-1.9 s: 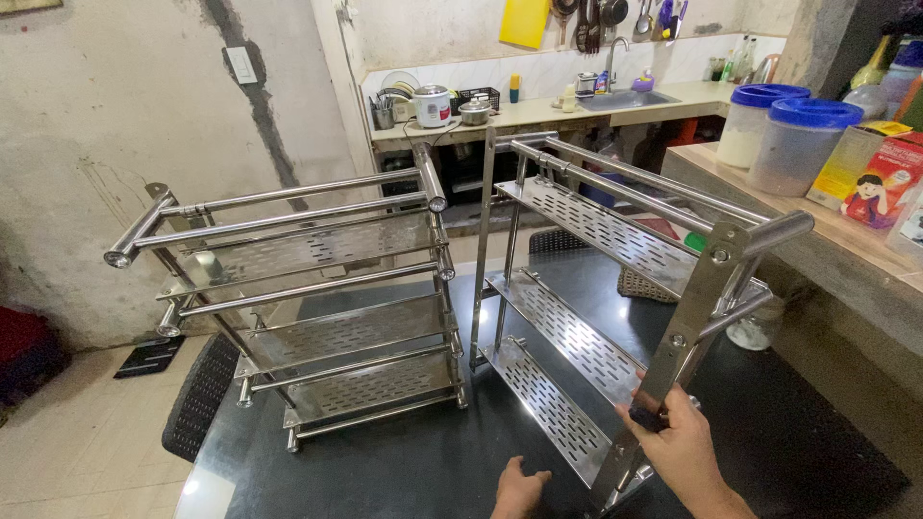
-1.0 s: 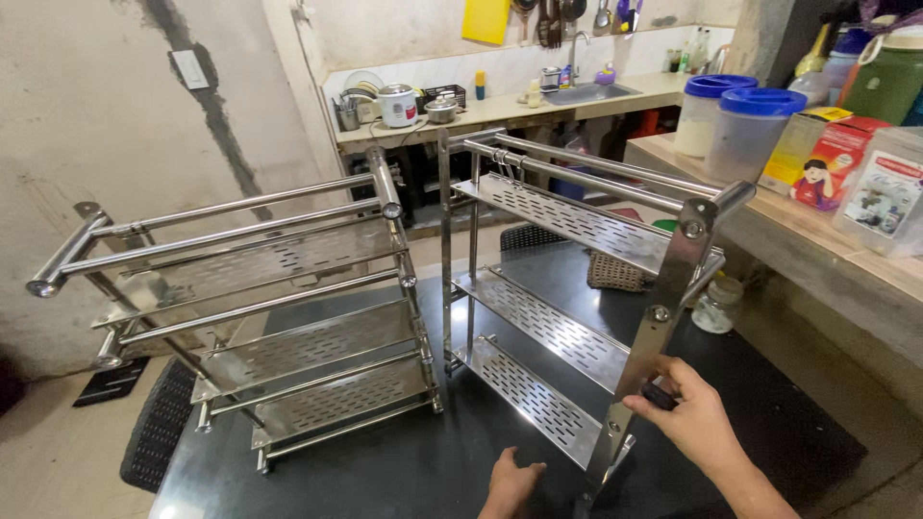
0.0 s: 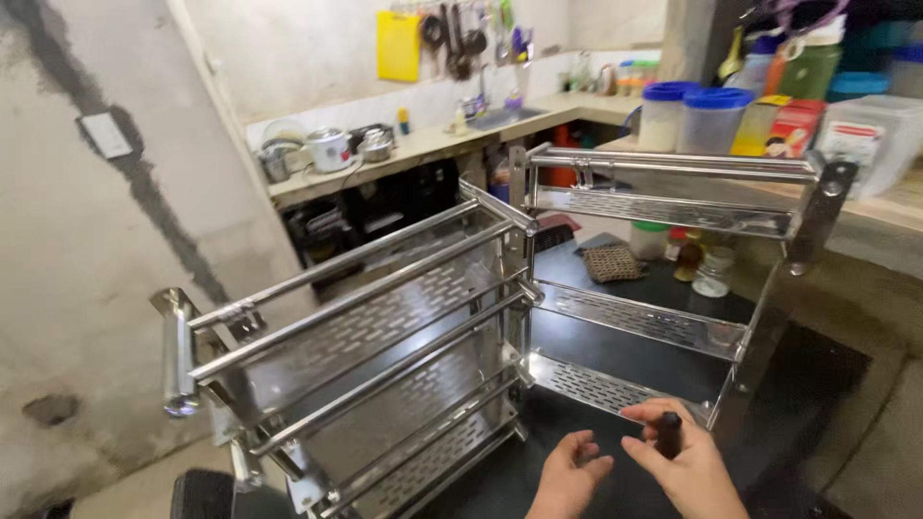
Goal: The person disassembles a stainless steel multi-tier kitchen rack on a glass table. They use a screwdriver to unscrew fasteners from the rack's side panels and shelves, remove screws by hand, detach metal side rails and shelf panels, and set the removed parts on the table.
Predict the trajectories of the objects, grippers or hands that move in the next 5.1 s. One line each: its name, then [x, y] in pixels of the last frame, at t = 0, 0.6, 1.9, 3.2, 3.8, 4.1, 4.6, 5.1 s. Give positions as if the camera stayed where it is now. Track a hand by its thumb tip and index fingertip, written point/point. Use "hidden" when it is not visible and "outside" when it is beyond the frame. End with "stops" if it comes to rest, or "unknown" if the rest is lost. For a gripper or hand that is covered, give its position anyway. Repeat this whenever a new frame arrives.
three-tier stainless steel rack: [382, 368] [382, 368] [382, 368] [342, 337] [392, 337] [409, 336] [417, 333] [416, 329]
black-handled screwdriver: [669, 431] outside [297, 421] [255, 328] [105, 474] [198, 419] [255, 360] [232, 329]
left hand: [610, 460]/[590, 434] outside/[589, 496] [302, 316]/[322, 282] [204, 368]/[250, 332] [384, 380]/[404, 352] [430, 374]/[444, 374] [440, 370]/[448, 378] [428, 365]/[431, 381]
right hand: [625, 441]/[629, 420] [727, 515]/[714, 515] [295, 413]/[308, 393] [247, 319]/[259, 321] [128, 445]/[117, 441] [211, 405]/[208, 406] [255, 355]/[266, 344] [226, 319]/[244, 321]

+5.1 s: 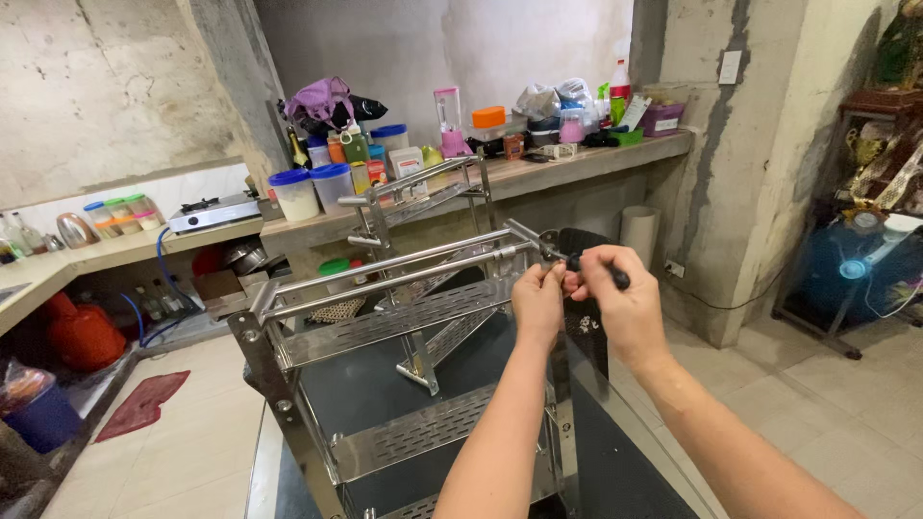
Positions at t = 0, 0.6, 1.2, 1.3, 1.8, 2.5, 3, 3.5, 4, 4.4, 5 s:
black-handled screwdriver: [588, 267] [574, 263] [573, 267] [568, 262] [563, 256] [563, 265] [571, 267] [576, 271] [573, 270] [577, 263] [573, 260]
left hand: [561, 266]/[568, 269] [559, 265]/[565, 269] [560, 267]/[566, 273] [559, 266]/[566, 272] [560, 266]/[565, 271] [558, 270]/[556, 280] [561, 267]/[565, 277] [562, 267]/[567, 274] [558, 273]/[561, 279] [527, 262]/[524, 257] [524, 249]/[536, 218]
right hand: [588, 260]/[584, 260] [583, 272]/[594, 275] [581, 262]/[582, 275] [577, 260]/[575, 279] [570, 279]/[585, 268] [558, 281]/[568, 266] [572, 277]/[583, 260] [578, 282]/[583, 264] [596, 288]/[587, 272] [586, 290]/[585, 274] [601, 279]/[582, 252]

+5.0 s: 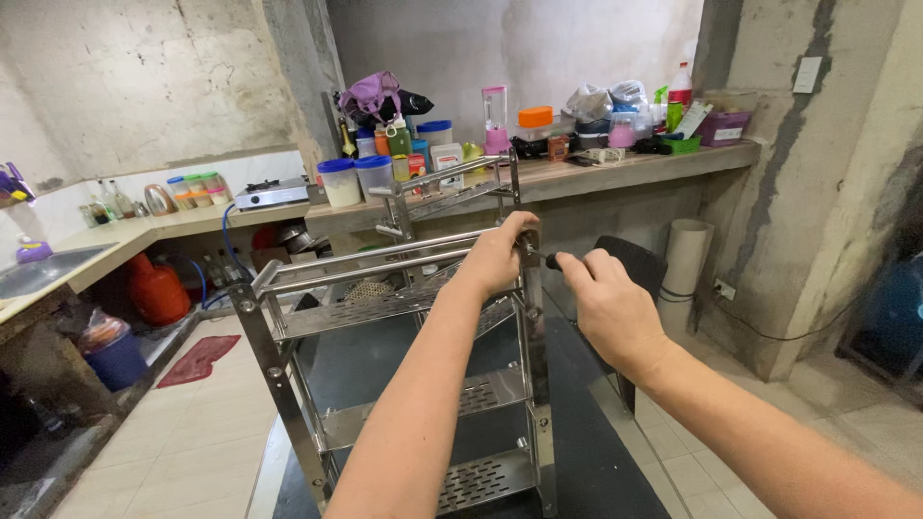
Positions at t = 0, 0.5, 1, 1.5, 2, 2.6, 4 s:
black-handled screwdriver: [552, 261] [549, 259] [554, 262] [564, 270] [557, 269] [551, 270] [556, 280]
left hand: [519, 247]/[534, 217] [524, 253]/[534, 223] [529, 256]/[533, 224] [538, 263]/[542, 229] [539, 265]/[548, 233] [540, 265]/[556, 250] [535, 265]/[546, 237]
right hand: [579, 284]/[563, 254] [575, 289]/[554, 256] [571, 284]/[566, 251] [572, 286]/[580, 253] [565, 279]/[572, 254] [562, 290]/[564, 260] [552, 296]/[578, 263]

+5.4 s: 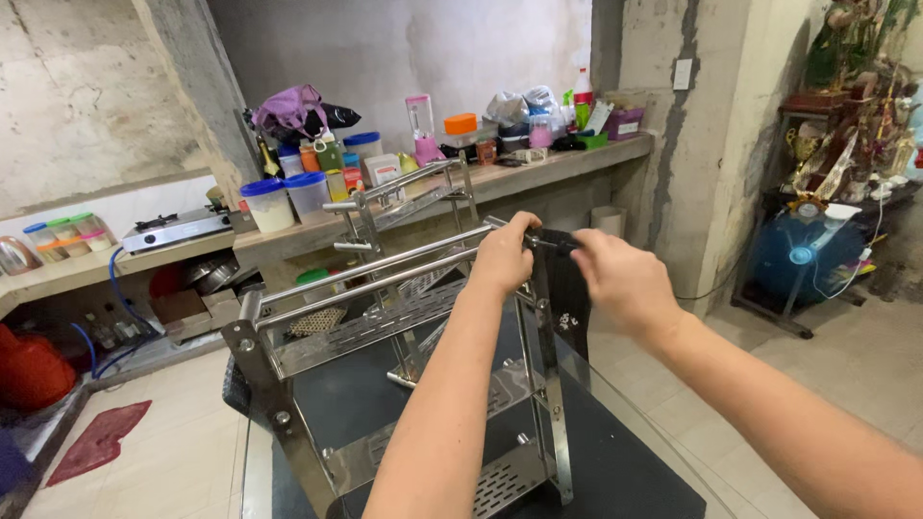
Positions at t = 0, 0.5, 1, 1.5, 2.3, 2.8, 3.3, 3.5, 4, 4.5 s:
right hand: [576, 255]/[581, 239] [573, 255]/[580, 250] [581, 273]/[578, 250] [573, 276]/[569, 255] [577, 272]/[567, 243] [564, 257]/[554, 221] [562, 259]/[565, 225] [583, 277]/[548, 239] [570, 254]/[570, 237] [574, 273]/[575, 241]

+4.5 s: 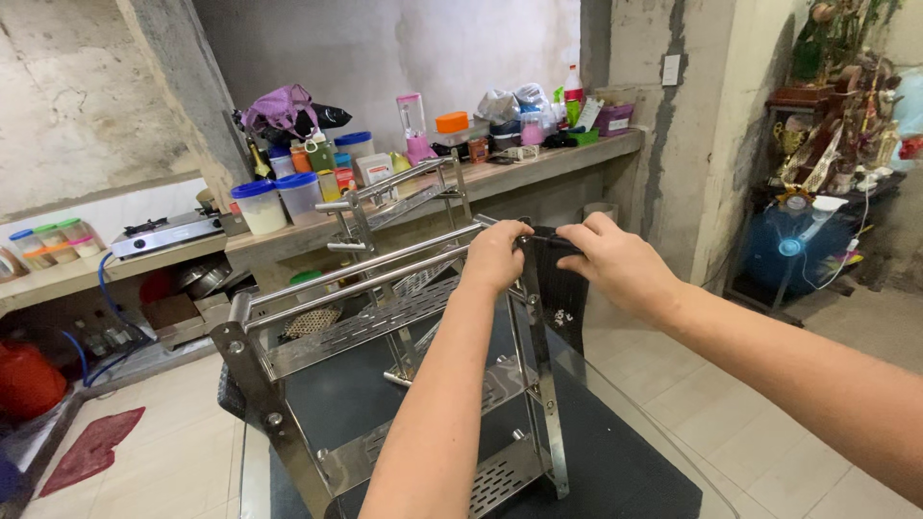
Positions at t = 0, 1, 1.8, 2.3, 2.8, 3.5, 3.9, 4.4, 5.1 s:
black-handled screwdriver: [555, 242] [585, 336] [574, 496] [564, 490] [559, 492] [596, 353] [550, 311] stops
small silver screw: [521, 241] hidden [542, 510] [549, 509] [549, 509] hidden hidden hidden hidden
left hand: [519, 249]/[530, 231] [539, 352]/[537, 350] outside [470, 514]/[473, 513] [463, 517]/outside [511, 366]/[499, 354] [525, 316]/[499, 289] [518, 301]/[501, 282] [518, 302]/[504, 282]
right hand: [563, 266]/[563, 234] [613, 336]/[601, 338] [582, 495]/[577, 493] [568, 483]/[563, 459] [563, 494]/[564, 479] [603, 364]/[596, 355] [563, 317]/[556, 313] stops

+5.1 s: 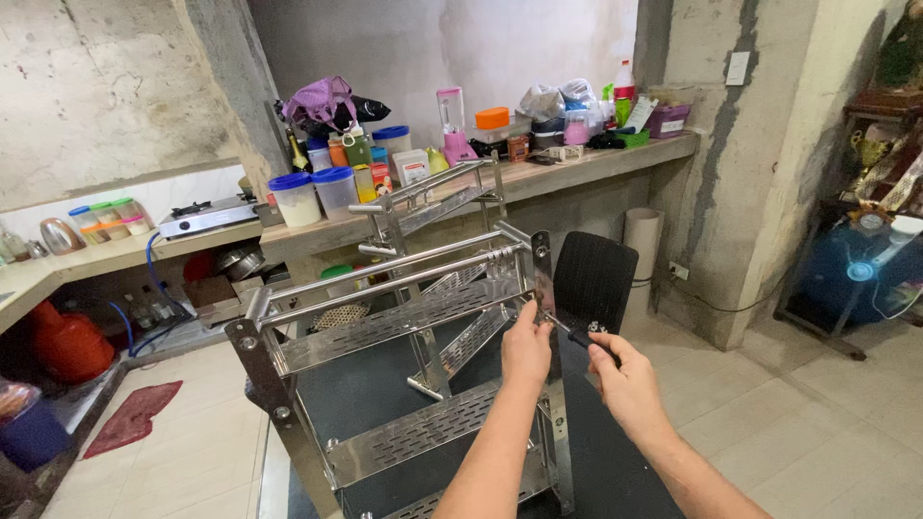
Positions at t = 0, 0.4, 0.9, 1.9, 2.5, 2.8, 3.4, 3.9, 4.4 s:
left hand: [547, 326]/[534, 302] [548, 328]/[536, 303] [548, 330]/[539, 306] [533, 330]/[528, 329] [547, 329]/[566, 329] [553, 326]/[565, 324] stops
right hand: [593, 348]/[587, 340] [590, 344]/[575, 353] [577, 351]/[589, 355] [569, 351]/[561, 330] [574, 362]/[584, 352] [573, 376]/[575, 352] [578, 376]/[584, 353] [584, 368]/[586, 341] [584, 360]/[587, 332]

